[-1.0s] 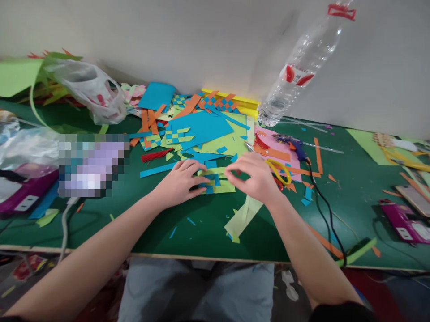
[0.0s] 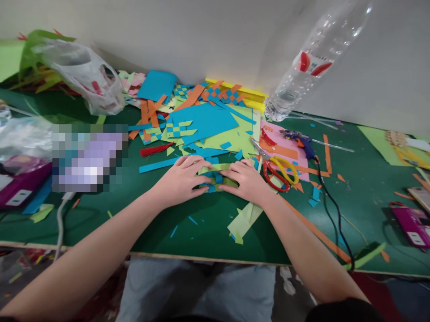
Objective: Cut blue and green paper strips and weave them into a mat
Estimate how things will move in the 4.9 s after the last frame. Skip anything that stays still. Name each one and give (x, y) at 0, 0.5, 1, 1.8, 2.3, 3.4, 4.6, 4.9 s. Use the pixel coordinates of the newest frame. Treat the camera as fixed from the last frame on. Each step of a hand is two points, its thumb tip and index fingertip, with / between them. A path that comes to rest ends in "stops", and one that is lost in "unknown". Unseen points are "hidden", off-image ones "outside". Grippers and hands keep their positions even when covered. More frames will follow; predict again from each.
left hand: (207, 185)/(209, 183) (207, 185)/(209, 181) (206, 183)/(208, 179) (208, 175)/(206, 177) (205, 178)/(206, 179) (199, 175)/(197, 171) (199, 176)/(189, 182) (201, 179)/(192, 183)

